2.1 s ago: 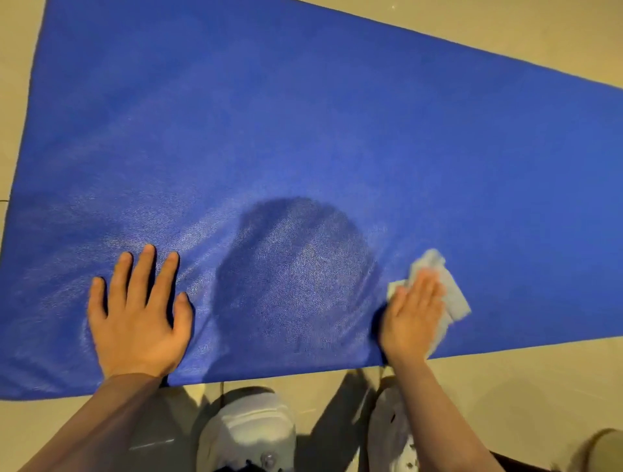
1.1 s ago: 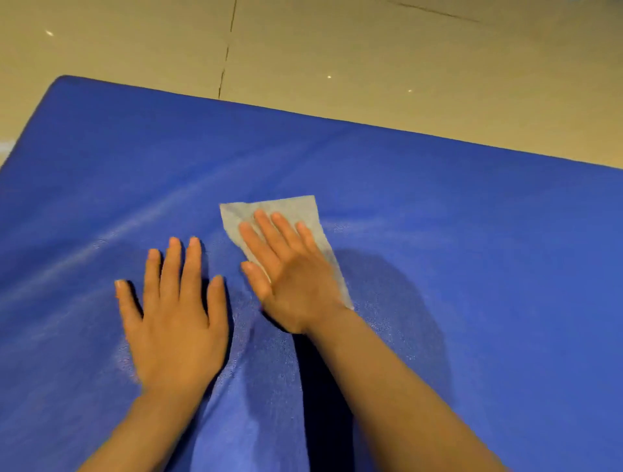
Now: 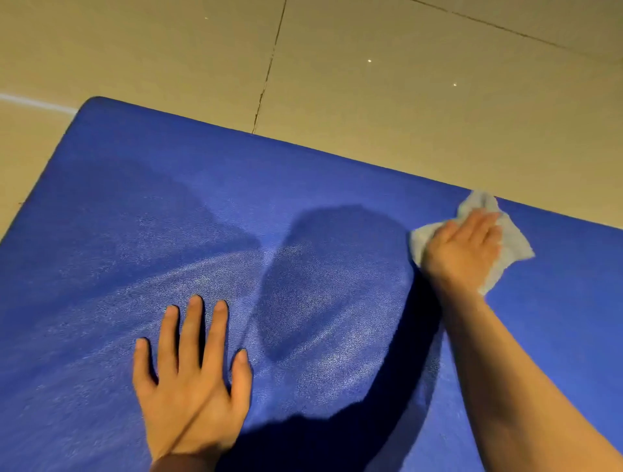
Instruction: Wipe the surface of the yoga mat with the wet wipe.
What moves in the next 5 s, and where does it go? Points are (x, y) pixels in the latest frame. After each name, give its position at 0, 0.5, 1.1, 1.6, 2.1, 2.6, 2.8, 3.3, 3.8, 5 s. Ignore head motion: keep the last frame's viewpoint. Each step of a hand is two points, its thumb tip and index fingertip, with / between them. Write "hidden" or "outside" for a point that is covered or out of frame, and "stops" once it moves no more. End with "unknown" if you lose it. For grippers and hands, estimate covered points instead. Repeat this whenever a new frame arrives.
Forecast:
white wet wipe: (474, 241) (375, 203) (250, 174) (294, 185) (482, 225) (311, 225) (488, 256) (362, 263) (282, 306) (220, 452)
left hand: (233, 349)/(210, 302) (232, 353)/(210, 304) (237, 344)/(215, 297) (235, 345)/(211, 299) (235, 345)/(211, 299) (236, 350)/(213, 300) (237, 348)/(213, 300) (239, 347)/(218, 301) outside outside
right hand: (460, 225)/(476, 221) (352, 187)/(367, 156) (222, 165)/(230, 126) (263, 176)/(282, 145) (461, 206)/(488, 190) (285, 228)/(293, 193) (461, 244)/(489, 226) (327, 275)/(343, 236) (243, 324)/(251, 272) outside/(195, 433)

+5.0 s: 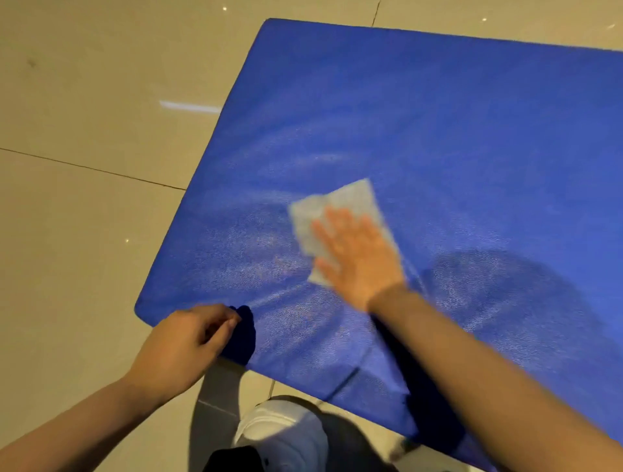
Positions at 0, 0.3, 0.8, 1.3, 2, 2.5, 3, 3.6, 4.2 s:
white wet wipe: (344, 234) (381, 207) (508, 250) (318, 339) (377, 341) outside (620, 401) (455, 377) outside
left hand: (238, 317)/(244, 328) (224, 306)/(233, 312) (287, 308)/(290, 309) (271, 318)/(276, 330) (335, 388)/(342, 353) (378, 429)/(391, 397) (393, 442)/(403, 394) (370, 440)/(414, 395) (426, 448)/(435, 376)
right hand: (323, 254)/(326, 226) (346, 216)/(358, 191) (477, 254)/(482, 229) (292, 380)/(293, 349) (357, 378)/(353, 336) outside (580, 397)/(578, 358) (423, 394)/(415, 354) outside

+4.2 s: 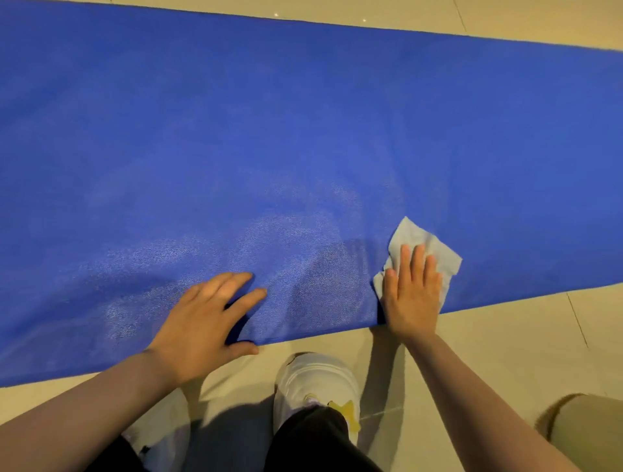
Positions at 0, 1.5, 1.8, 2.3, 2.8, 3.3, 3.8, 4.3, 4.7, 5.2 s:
white wet wipe: (418, 268) (184, 287) (162, 249) (213, 310) (275, 256) (78, 201) (209, 312) (123, 260) (253, 288) (266, 283)
blue yoga mat: (311, 180) (191, 155) (140, 110) (202, 181) (164, 182) stops
left hand: (259, 342)/(257, 289) outside outside (9, 383)/(17, 372) outside unknown
right hand: (391, 267)/(406, 247) (197, 310)/(172, 255) (180, 277)/(156, 219) (217, 326)/(201, 313) (294, 215)/(275, 235) (151, 248)/(91, 241) (288, 266)/(298, 245) (322, 273)/(331, 245) (331, 272)/(335, 246) (330, 273)/(336, 245)

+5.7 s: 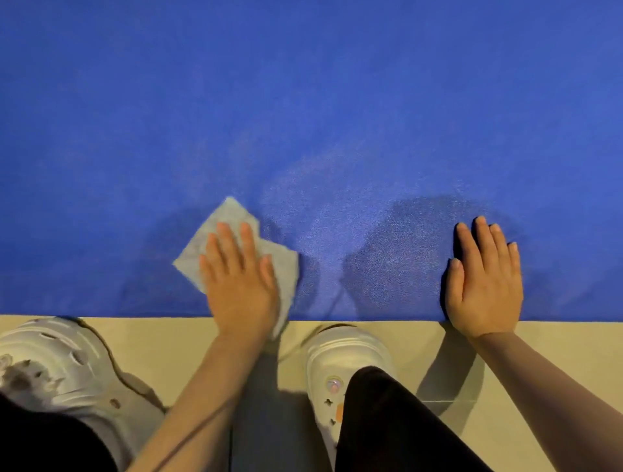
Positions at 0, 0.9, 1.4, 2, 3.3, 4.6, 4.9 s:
white wet wipe: (238, 263) (387, 245) (334, 260) (346, 254) (389, 244) (368, 172) (433, 120)
left hand: (263, 253)/(241, 228) (283, 260)/(269, 234) (279, 264)/(265, 236) (278, 266)/(265, 235) (305, 263)/(278, 234) (251, 180)/(227, 168) (250, 182)/(224, 168)
right hand: (458, 256)/(466, 224) (350, 247)/(359, 210) (303, 270)/(302, 235) (314, 264)/(312, 228) (344, 240)/(360, 210) (329, 172)/(342, 134) (409, 94)/(445, 85)

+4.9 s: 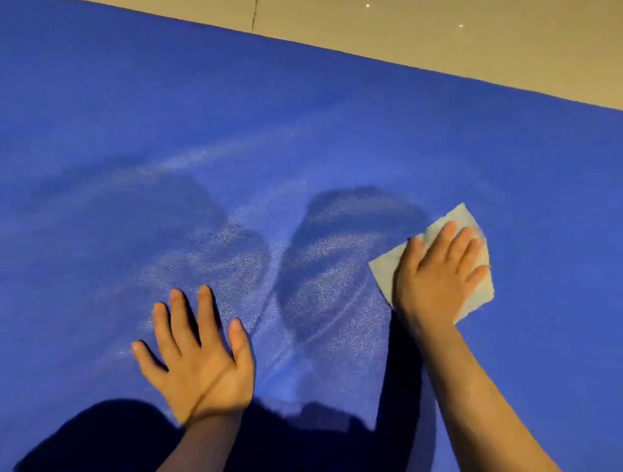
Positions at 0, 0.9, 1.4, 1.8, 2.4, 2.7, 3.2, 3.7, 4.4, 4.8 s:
white wet wipe: (435, 268) (327, 281) (400, 286) (371, 183) (315, 178) (401, 173) (287, 251) (409, 180) (475, 199) (270, 118)
left hand: (226, 322)/(194, 294) (227, 323)/(195, 292) (230, 326)/(197, 295) (230, 324)/(195, 292) (229, 325)/(197, 299) (229, 324)/(197, 299) (230, 326)/(196, 299) (227, 320)/(197, 294) (246, 204)/(211, 182) (249, 208)/(216, 187)
right hand: (416, 240)/(449, 229) (290, 273)/(312, 238) (358, 267)/(396, 241) (330, 179)/(345, 141) (263, 180)/(272, 143) (356, 195)/(379, 153) (248, 257)/(242, 221) (363, 170)/(407, 152) (446, 176)/(474, 160) (245, 123)/(242, 88)

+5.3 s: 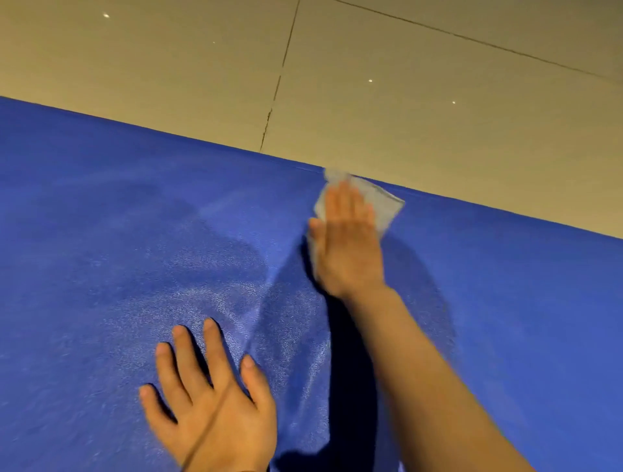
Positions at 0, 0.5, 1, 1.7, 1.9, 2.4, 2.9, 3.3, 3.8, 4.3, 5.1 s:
white wet wipe: (352, 214) (457, 230) (239, 203) (276, 218) (404, 215) (213, 214) (502, 248) (305, 241) (371, 380) (375, 262) (439, 265)
left hand: (238, 357)/(205, 327) (236, 359)/(202, 326) (236, 358)/(204, 326) (238, 359)/(204, 328) (236, 359)/(205, 328) (236, 355)/(204, 325) (235, 359)/(202, 328) (240, 361)/(200, 329) (233, 405)/(217, 350) outside outside
right hand: (315, 223)/(333, 203) (431, 221)/(444, 197) (205, 229)/(217, 188) (252, 246)/(257, 220) (373, 228)/(391, 196) (194, 243)/(200, 214) (488, 252)/(506, 236) (292, 277)/(293, 244) (346, 427)/(354, 368) (341, 264)/(366, 239) (414, 267)/(445, 246)

